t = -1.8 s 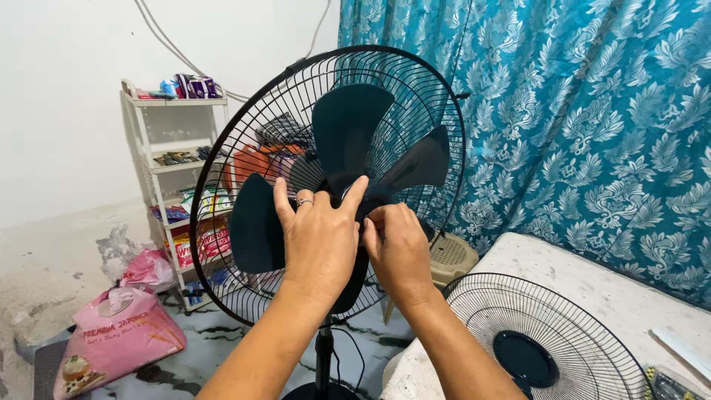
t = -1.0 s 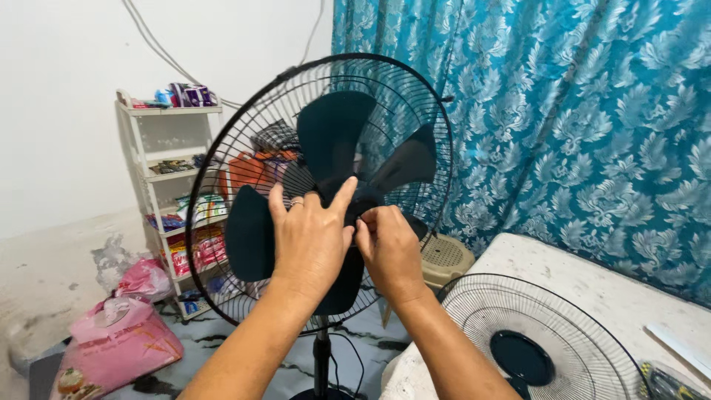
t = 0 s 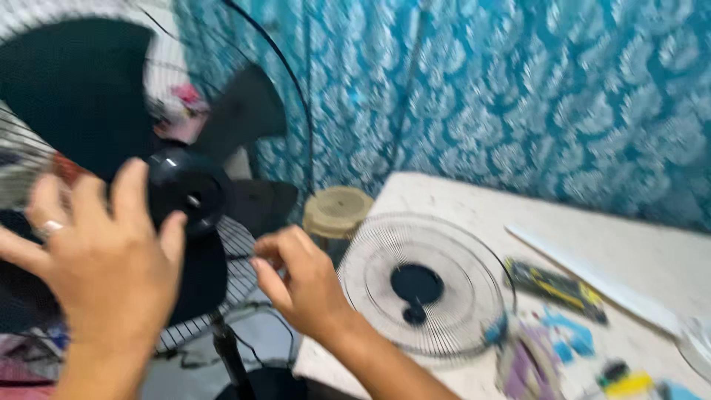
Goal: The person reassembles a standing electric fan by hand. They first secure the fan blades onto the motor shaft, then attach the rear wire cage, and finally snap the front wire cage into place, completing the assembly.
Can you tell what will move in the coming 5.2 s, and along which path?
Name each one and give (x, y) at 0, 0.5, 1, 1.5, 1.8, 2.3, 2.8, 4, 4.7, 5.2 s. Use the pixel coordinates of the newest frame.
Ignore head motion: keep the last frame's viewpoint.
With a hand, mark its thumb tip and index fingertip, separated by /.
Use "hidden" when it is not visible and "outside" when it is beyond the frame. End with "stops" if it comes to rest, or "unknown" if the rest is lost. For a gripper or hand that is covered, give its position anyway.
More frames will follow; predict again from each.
black blade-locking knob: (414, 314) (414, 314) (415, 308) (415, 303) (416, 299) (399, 277) (250, 250) (169, 213) (166, 211) (163, 206)
left hand: (185, 223)/(143, 180) (161, 229)/(105, 180) (386, 290)/(390, 267) (408, 319)/(403, 298) (411, 312)/(400, 287) (401, 300)/(391, 268) (237, 287)/(232, 265) (157, 254)/(134, 151) (159, 253)/(130, 153) (164, 244)/(132, 154)
right hand: (254, 265)/(258, 250) (224, 251)/(229, 239) (390, 280)/(392, 272) (417, 312)/(413, 290) (417, 310)/(417, 292) (408, 290)/(404, 269) (279, 265)/(281, 235) (188, 237)/(185, 201) (170, 217)/(203, 210) (169, 207)/(203, 219)

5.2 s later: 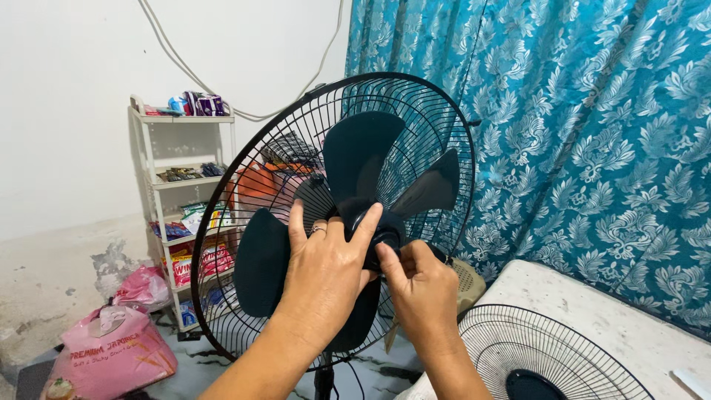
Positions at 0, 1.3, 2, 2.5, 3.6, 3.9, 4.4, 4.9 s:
right hand: (381, 247)/(396, 262) (384, 265)/(402, 238) (379, 263)/(390, 239) (381, 261)/(392, 247) (380, 264)/(393, 247) (385, 270)/(393, 239) (384, 262)/(401, 237) (376, 271)/(383, 240)

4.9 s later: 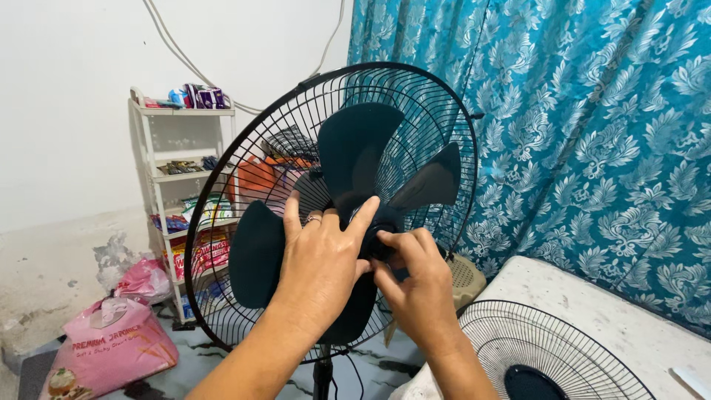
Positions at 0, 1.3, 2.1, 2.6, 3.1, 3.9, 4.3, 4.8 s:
black blade-locking knob: (381, 243) (376, 245) (380, 242) (371, 249) (368, 250) (376, 241) stops
right hand: (375, 265)/(383, 233) (380, 266)/(378, 238) (375, 260)/(398, 230) (379, 270)/(376, 234) (379, 265)/(369, 237) (366, 256)/(390, 235) (371, 264)/(378, 233) (365, 246)/(384, 238)

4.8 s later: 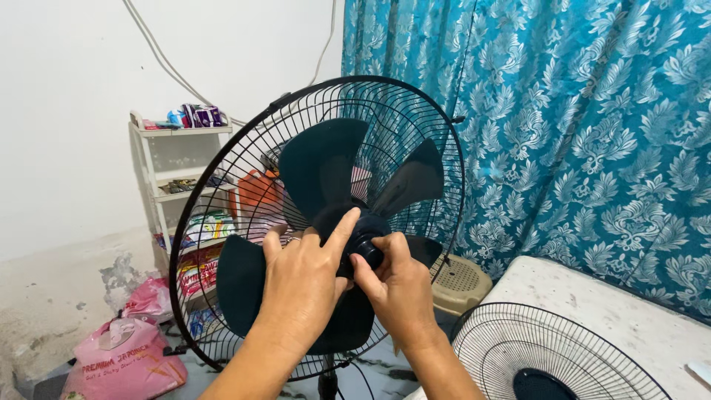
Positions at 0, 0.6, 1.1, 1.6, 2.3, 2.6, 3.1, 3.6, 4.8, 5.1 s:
right hand: (355, 255)/(374, 246) (359, 273)/(372, 258) (354, 257)/(374, 243) (354, 266)/(369, 249) (352, 258)/(376, 249) (352, 265)/(373, 253) (349, 264)/(379, 242) (352, 261)/(375, 252) (356, 267)/(376, 242) (357, 265)/(377, 246)

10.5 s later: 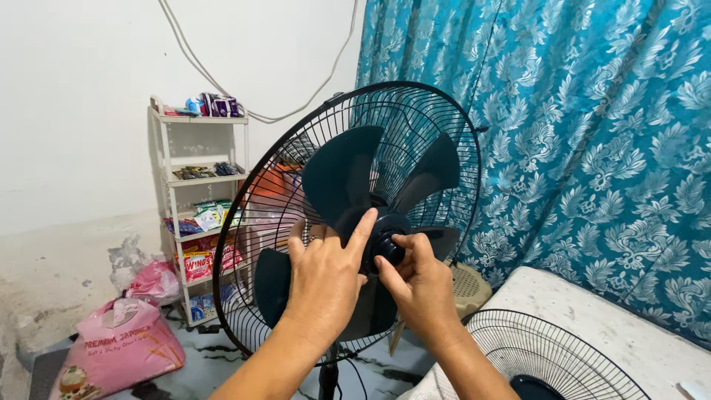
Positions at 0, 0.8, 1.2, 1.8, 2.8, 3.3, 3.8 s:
black front wire cage: (538, 389) (538, 389) (538, 389) (538, 389) (538, 389) outside outside
dark teal fan blades: (377, 231) (375, 232) (375, 232) (373, 231) (358, 231) stops
left hand: (363, 278)/(374, 206) (365, 278)/(376, 204) (362, 279)/(377, 203) (365, 277)/(374, 203) outside/(565, 381) outside outside
right hand: (381, 261)/(397, 243) (375, 265)/(391, 245) (377, 268)/(391, 248) (375, 260)/(394, 243) (553, 385)/(555, 363) outside outside

